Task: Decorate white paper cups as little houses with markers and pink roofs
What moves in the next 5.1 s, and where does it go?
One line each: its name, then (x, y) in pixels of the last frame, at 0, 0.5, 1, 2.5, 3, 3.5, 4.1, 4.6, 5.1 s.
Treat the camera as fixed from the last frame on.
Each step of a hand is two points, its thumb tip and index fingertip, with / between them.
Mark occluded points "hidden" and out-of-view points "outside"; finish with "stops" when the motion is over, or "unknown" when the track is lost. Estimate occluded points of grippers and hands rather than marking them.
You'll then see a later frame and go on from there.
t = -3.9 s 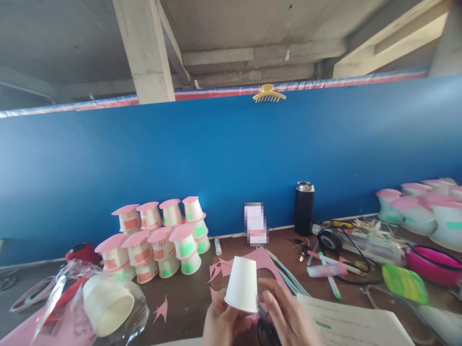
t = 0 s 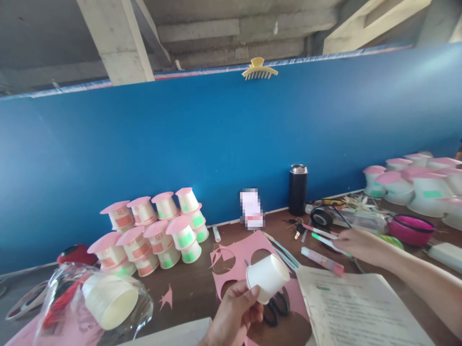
white paper cup: (268, 278) (252, 263) (250, 261) (257, 252) stops
white marker with green end: (332, 244) (283, 244) (265, 249) (258, 282) (266, 293) (267, 296) (266, 298) (268, 297) (260, 302)
green marker cap: (317, 236) (271, 216) (261, 224) (259, 265) (269, 280) (269, 283) (269, 274) (273, 267) (278, 257)
left hand: (257, 287)/(262, 294) (253, 278)/(256, 284) (257, 273)/(253, 283) (263, 285)/(261, 291) (269, 298)/(270, 302) (271, 300)/(275, 306) (273, 299)/(275, 302) (272, 305)/(268, 308) (265, 289)/(264, 298)
right hand: (330, 238)/(340, 247) (288, 250)/(281, 248) (269, 260)/(265, 268) (269, 262)/(266, 269) (264, 268)/(272, 280) (266, 269)/(276, 285) (265, 271)/(260, 280) (266, 267)/(267, 279) (271, 259)/(267, 261)

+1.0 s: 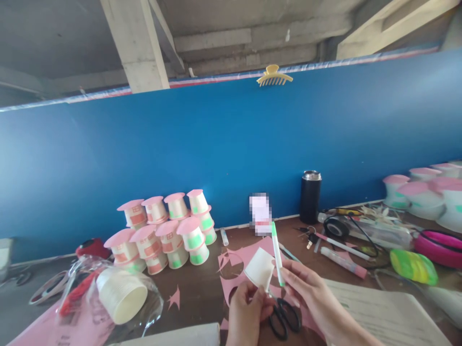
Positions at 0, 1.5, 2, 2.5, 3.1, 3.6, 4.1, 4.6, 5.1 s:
white paper cup: (260, 268) (267, 259) stops
white marker with green end: (278, 257) (269, 291) (278, 304) (279, 307) (279, 308) (280, 308) (272, 313) (248, 288) (247, 286)
green marker cap: (274, 230) (270, 273) (281, 290) (281, 293) (282, 283) (286, 276) (292, 266) (274, 306) (266, 329)
left hand: (267, 282)/(262, 291) (274, 295)/(272, 301) (281, 309)/(282, 314) (283, 312)/(286, 318) (285, 311)/(287, 315) (283, 318)/(279, 320) (276, 299)/(275, 309) (247, 275)/(251, 285) (243, 272)/(248, 283)
right hand: (281, 269)/(276, 277) (282, 270)/(278, 278) (276, 276)/(284, 290) (278, 278)/(288, 296) (278, 280)/(271, 289) (278, 276)/(278, 289) (284, 268)/(278, 270) (275, 314)/(268, 297) (271, 288)/(275, 318)

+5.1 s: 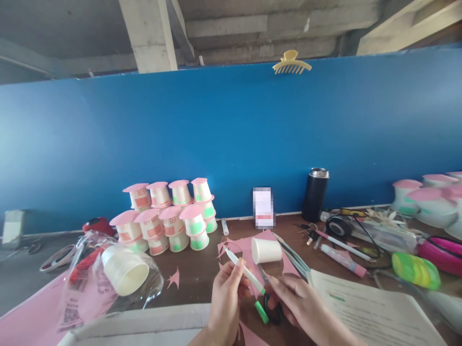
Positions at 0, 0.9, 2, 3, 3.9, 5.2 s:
left hand: (242, 259)/(246, 270) (248, 261)/(251, 274) (250, 262)/(253, 279) (238, 257)/(244, 274) (245, 260)/(250, 280) (250, 263)/(256, 276)
right hand: (269, 276)/(270, 304) (263, 289)/(271, 309) (261, 309)/(248, 297) (262, 296)/(260, 288) (267, 302)/(265, 314) (263, 297)/(264, 326)

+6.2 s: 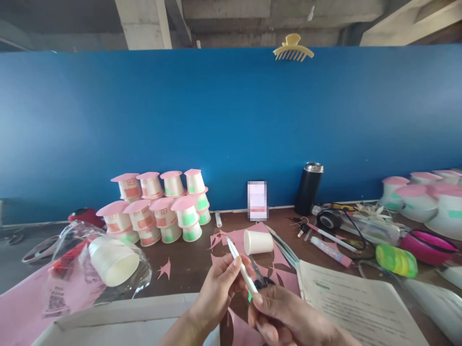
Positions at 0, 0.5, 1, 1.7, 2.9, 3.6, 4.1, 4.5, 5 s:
white paper cup: (258, 242) (258, 242) (258, 242) (258, 242) (260, 243) (236, 244) (235, 244) (240, 246) (234, 239)
white marker with green end: (243, 268) (242, 264) (239, 267) (244, 274) (296, 245) (280, 262) (263, 283) (257, 290) (287, 296)
left hand: (241, 257)/(250, 264) (243, 256)/(251, 267) (236, 252)/(245, 262) (244, 262)/(251, 277) (257, 238)/(251, 246) (234, 261)/(235, 259) (233, 257)/(234, 256) (237, 259)/(240, 262) (232, 255)/(234, 256)
right hand: (252, 290)/(252, 326) (247, 284)/(253, 318) (249, 290)/(248, 279) (249, 310)/(240, 295) (295, 259)/(296, 251) (289, 257)/(291, 260) (268, 275)/(272, 283) (257, 287)/(258, 285) (279, 294)/(270, 281)

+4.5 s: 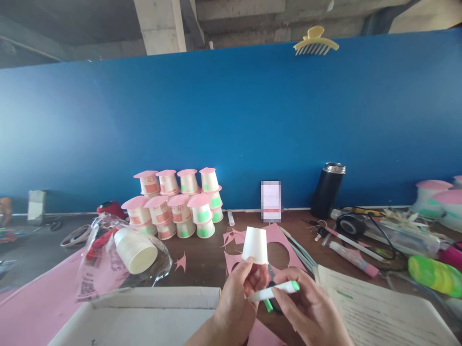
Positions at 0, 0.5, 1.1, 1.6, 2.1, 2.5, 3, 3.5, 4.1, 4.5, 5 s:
white paper cup: (255, 246) (248, 238) (260, 245) (261, 249) (261, 249) (264, 253) stops
white marker with green end: (274, 291) (309, 300) (309, 301) (304, 295) (298, 297) (303, 297) (307, 291) (308, 289) (305, 288) stops
left hand: (252, 258)/(255, 262) (247, 254)/(248, 256) (254, 258)/(259, 264) (262, 264)/(264, 271) (257, 262)/(259, 269) (270, 269)/(271, 290) (265, 276)/(271, 291) (265, 276)/(273, 286) (266, 278)/(272, 289) (267, 279)/(269, 296) (268, 280)/(270, 299)
right hand: (275, 288)/(275, 287) (299, 297)/(290, 283) (295, 296)/(290, 281) (292, 288)/(283, 277) (286, 291)/(280, 281) (290, 289)/(283, 279) (292, 284)/(286, 273) (293, 281)/(286, 271) (291, 282)/(285, 271) stops

